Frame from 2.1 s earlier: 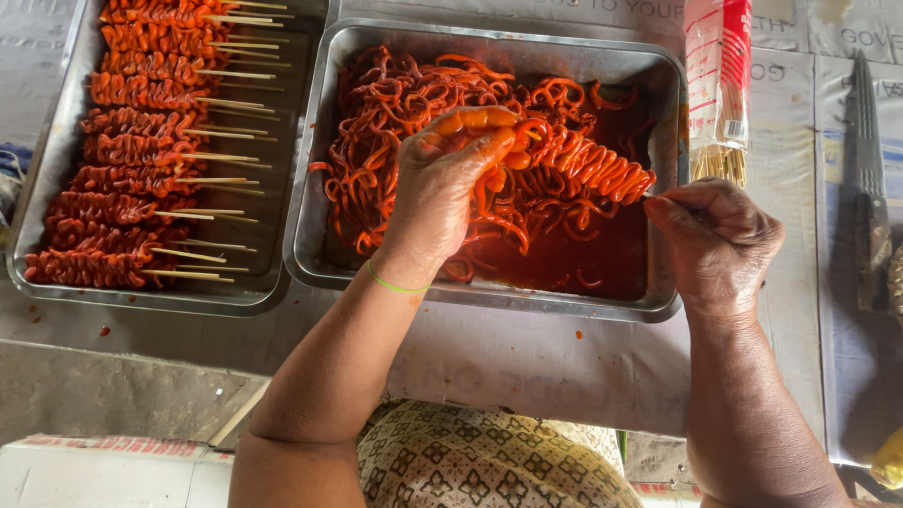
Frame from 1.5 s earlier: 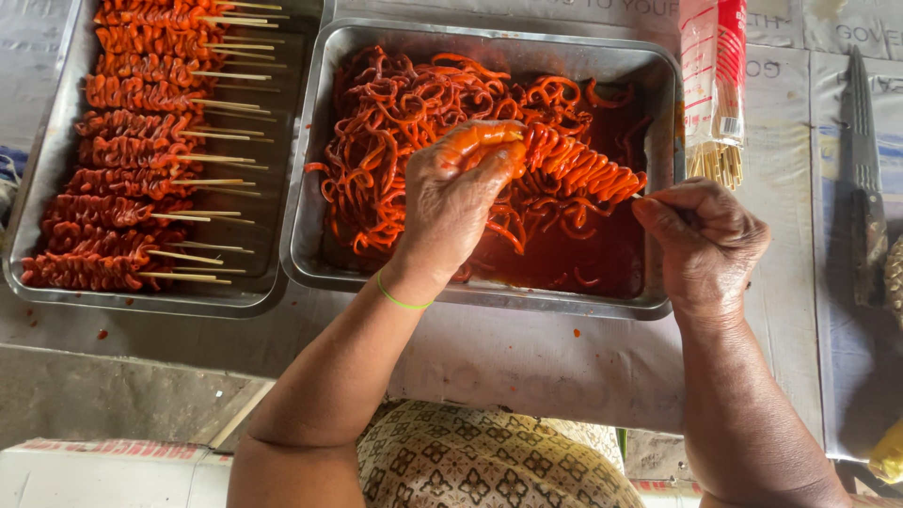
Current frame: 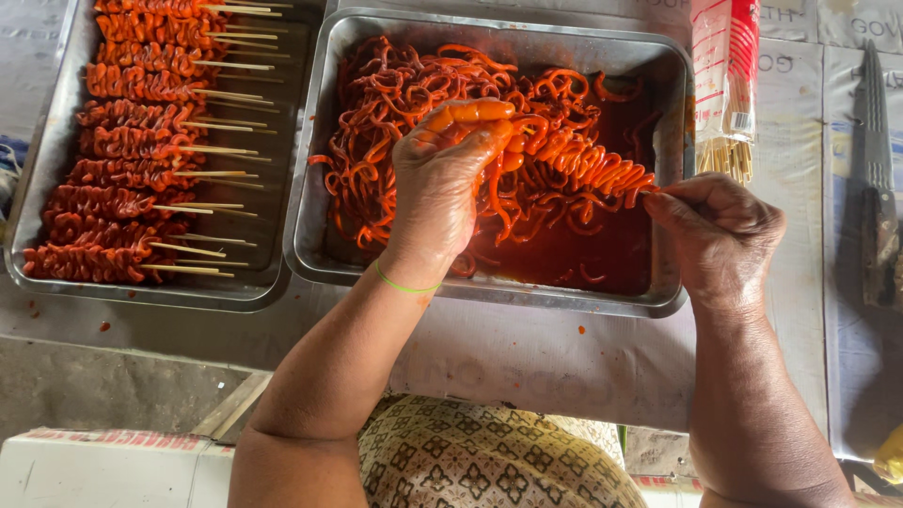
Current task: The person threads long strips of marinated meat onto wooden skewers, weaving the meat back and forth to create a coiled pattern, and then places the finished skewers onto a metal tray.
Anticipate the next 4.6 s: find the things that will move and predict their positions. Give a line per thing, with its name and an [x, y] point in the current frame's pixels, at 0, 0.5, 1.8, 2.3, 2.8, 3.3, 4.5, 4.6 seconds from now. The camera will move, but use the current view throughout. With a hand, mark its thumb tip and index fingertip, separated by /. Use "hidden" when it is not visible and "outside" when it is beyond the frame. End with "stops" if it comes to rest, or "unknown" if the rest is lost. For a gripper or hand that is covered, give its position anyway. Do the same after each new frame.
wooden skewer with coiled meat: [593, 162] [588, 163] [588, 164] [582, 164] [579, 163] [580, 169] [573, 168] [572, 168]
left hand: [494, 127]/[497, 109] [507, 132]/[510, 113] [506, 130]/[512, 117] [500, 133]/[502, 114] [517, 145]/[516, 123] [514, 141]/[514, 117] [501, 150]/[513, 147] [504, 151]/[520, 148]
right hand: [654, 199]/[665, 196] [647, 200]/[659, 198] [649, 200]/[661, 192] [648, 203]/[663, 193] [644, 203]/[657, 199] [632, 207]/[641, 204] [626, 211]/[632, 203] [622, 212]/[629, 207]

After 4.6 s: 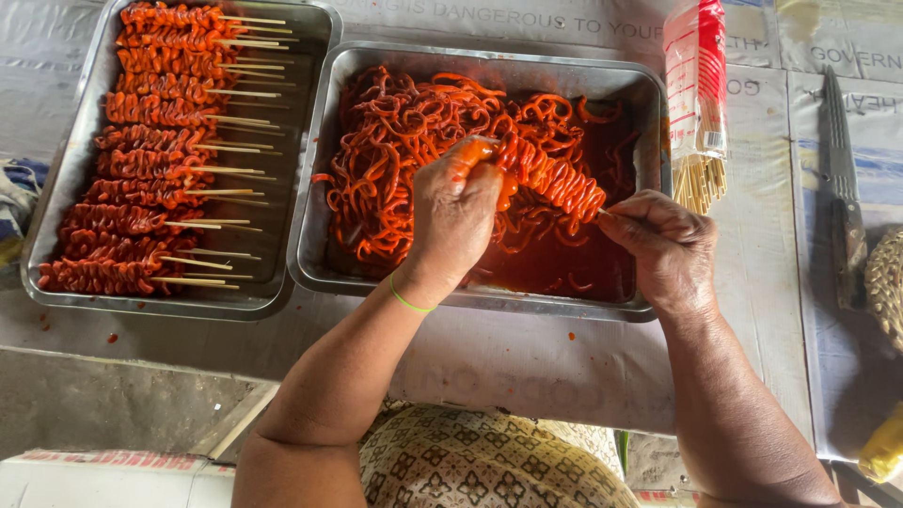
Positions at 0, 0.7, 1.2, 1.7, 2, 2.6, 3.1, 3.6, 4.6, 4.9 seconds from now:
wooden skewer with coiled meat: [555, 179] [565, 184] [577, 167] [277, 105] [216, 47] [196, 32] [195, 25] [176, 1] stops
left hand: [494, 167]/[508, 164] [513, 168]/[525, 147] [444, 216]/[412, 163] outside outside outside [0, 286]/outside outside [315, 179]/[311, 159] [424, 142]/[414, 109]
right hand: [604, 223]/[609, 218] [614, 215]/[623, 210] [648, 226]/[648, 219] [392, 129]/[390, 121] [301, 49]/[300, 47] [254, 22]/[258, 19] [257, 32]/[261, 27] [388, 51]/[390, 37] [812, 231]/[843, 226] [838, 241]/[832, 245]

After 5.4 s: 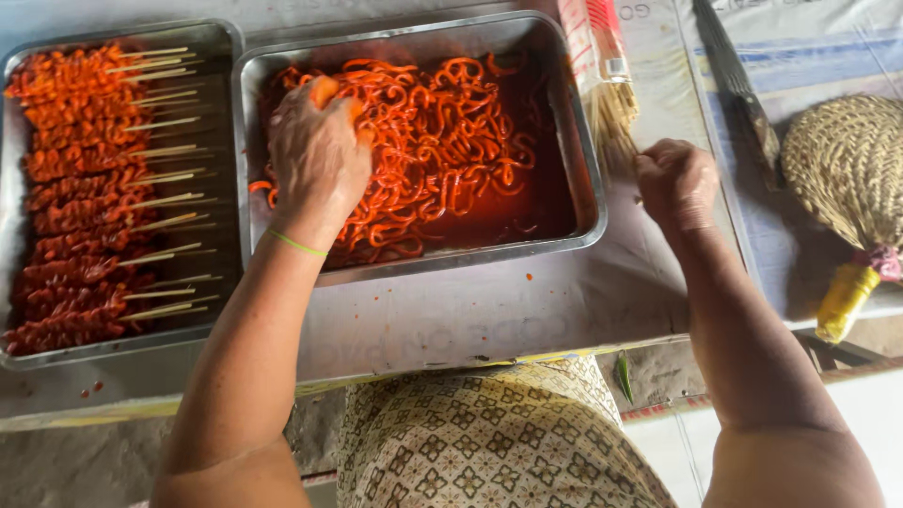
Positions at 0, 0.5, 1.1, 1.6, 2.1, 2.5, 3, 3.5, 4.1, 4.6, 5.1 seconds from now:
wooden skewer: [631, 145] [632, 158] [647, 163] [666, 187] [611, 88] [533, 20] [483, 44] [464, 49] [405, 120] stops
marinated meat strip: hidden hidden hidden hidden hidden [325, 131] [350, 116] [350, 103] [363, 132] [340, 123] [327, 109]
left hand: [365, 135]/[359, 113] [408, 117]/[408, 125] [434, 96]/[428, 81] [295, 141]/[308, 132] [296, 205]/[306, 200] [321, 137]/[303, 129] [349, 98]/[363, 104] [348, 96]/[354, 99] [360, 113]/[375, 116] [325, 104]/[322, 86] [306, 95]/[307, 82]
right hand: [641, 156]/[643, 158] [665, 184]/[664, 187] [677, 189]/[671, 188] [692, 218]/[695, 212] [634, 175]/[625, 167] [551, 111]/[548, 107] [521, 119]/[514, 112] [504, 120]/[500, 112] [467, 150]/[461, 141] [461, 161]/[458, 153] [462, 159]/[457, 151]

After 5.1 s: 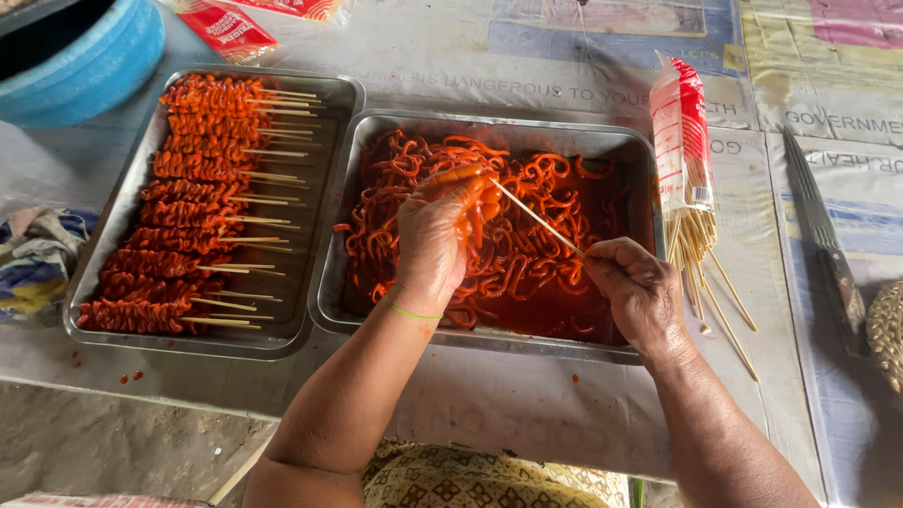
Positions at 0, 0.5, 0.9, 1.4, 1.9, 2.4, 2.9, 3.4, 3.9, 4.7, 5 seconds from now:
wooden skewer: [540, 220] [542, 223] [544, 226] [561, 209] [559, 228] [556, 223] [570, 201] [555, 223] [557, 221] [564, 208] [564, 219]
marinated meat strip: [487, 198] [492, 201] [496, 205] [522, 200] [509, 208] [508, 192] [538, 181] [514, 201] [516, 199] stops
left hand: [474, 183]/[477, 172] [480, 187]/[481, 174] [488, 195]/[489, 183] [503, 208]/[509, 196] [483, 189]/[489, 179] [488, 189]/[496, 182] [509, 208]/[514, 196] [486, 190]/[489, 179] [480, 188]/[482, 174] [500, 201]/[499, 185] [493, 193]/[499, 173]
right hand: [591, 264]/[587, 255] [590, 265]/[586, 257] [589, 265]/[586, 256] [613, 255]/[606, 246] [610, 260]/[613, 253] [596, 257]/[595, 248] [612, 250]/[610, 244] [603, 258]/[606, 247] [603, 256]/[606, 245] [612, 247]/[613, 239] [613, 249]/[609, 246]

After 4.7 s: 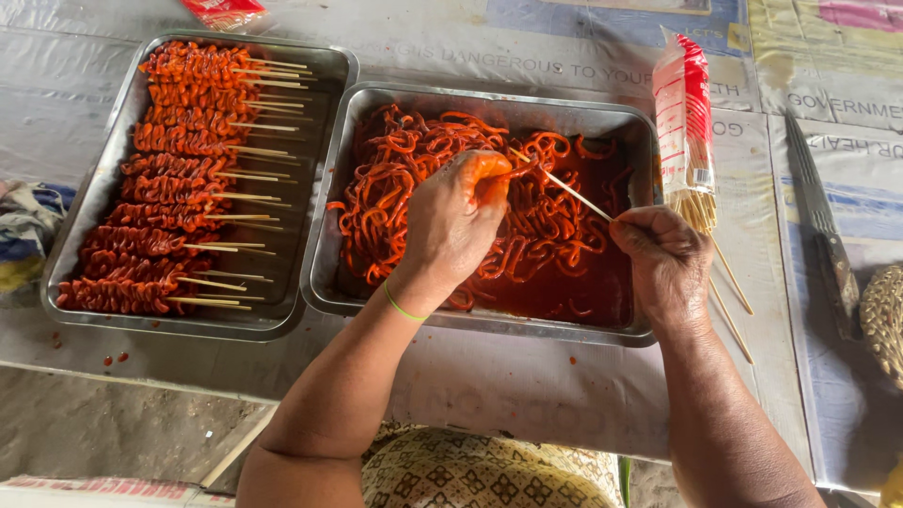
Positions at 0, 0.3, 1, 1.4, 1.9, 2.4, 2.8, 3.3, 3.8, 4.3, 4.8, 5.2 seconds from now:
wooden skewer: [567, 188] [566, 199] [558, 206] [546, 204] [564, 190] [558, 201] [554, 199] [553, 200] [563, 199] [558, 200] stops
left hand: [502, 178]/[502, 162] [497, 170]/[503, 148] [494, 168]/[499, 154] [502, 171]/[510, 162] [501, 169]/[503, 163] [485, 158]/[490, 149] [492, 163]/[498, 152] [508, 170]/[519, 162] [485, 160]/[490, 154] [486, 164]/[488, 155] [499, 169]/[504, 161] [508, 193]/[508, 181]
right hand: [616, 229]/[617, 221] [616, 231]/[613, 228] [609, 237]/[600, 236] [594, 237]/[587, 237] [610, 230]/[610, 226] [610, 231]/[614, 226] [602, 233]/[606, 227] [600, 236]/[600, 230] [606, 235]/[613, 224] [601, 237]/[608, 227] [593, 238]/[599, 232] [595, 240]/[601, 232]

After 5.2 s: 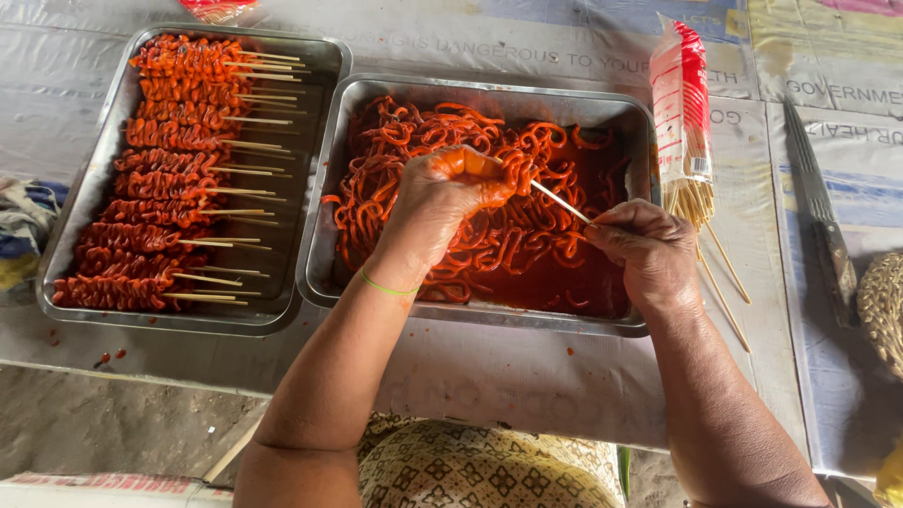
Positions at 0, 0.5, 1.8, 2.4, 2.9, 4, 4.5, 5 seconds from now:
wooden skewer: [550, 193] [568, 167] [550, 193] [540, 190] [529, 194] [530, 184] [560, 152] [760, 120]
marinated meat strip: [516, 174] [545, 136] [506, 172] [503, 168] [498, 167] [566, 215] [585, 187] [760, 124]
left hand: [505, 184]/[505, 171] [528, 210]/[527, 196] [475, 156]/[480, 138] [481, 154]/[483, 135] [484, 153]/[489, 141] [546, 208]/[552, 192] [543, 204]/[544, 185] [516, 231]/[524, 232]
right hand: [594, 230]/[600, 222] [602, 222]/[611, 221] [604, 225]/[612, 218] [590, 225]/[598, 222] [570, 237]/[569, 232] [584, 233]/[580, 228] [623, 212]/[617, 216] [751, 166]/[745, 177]

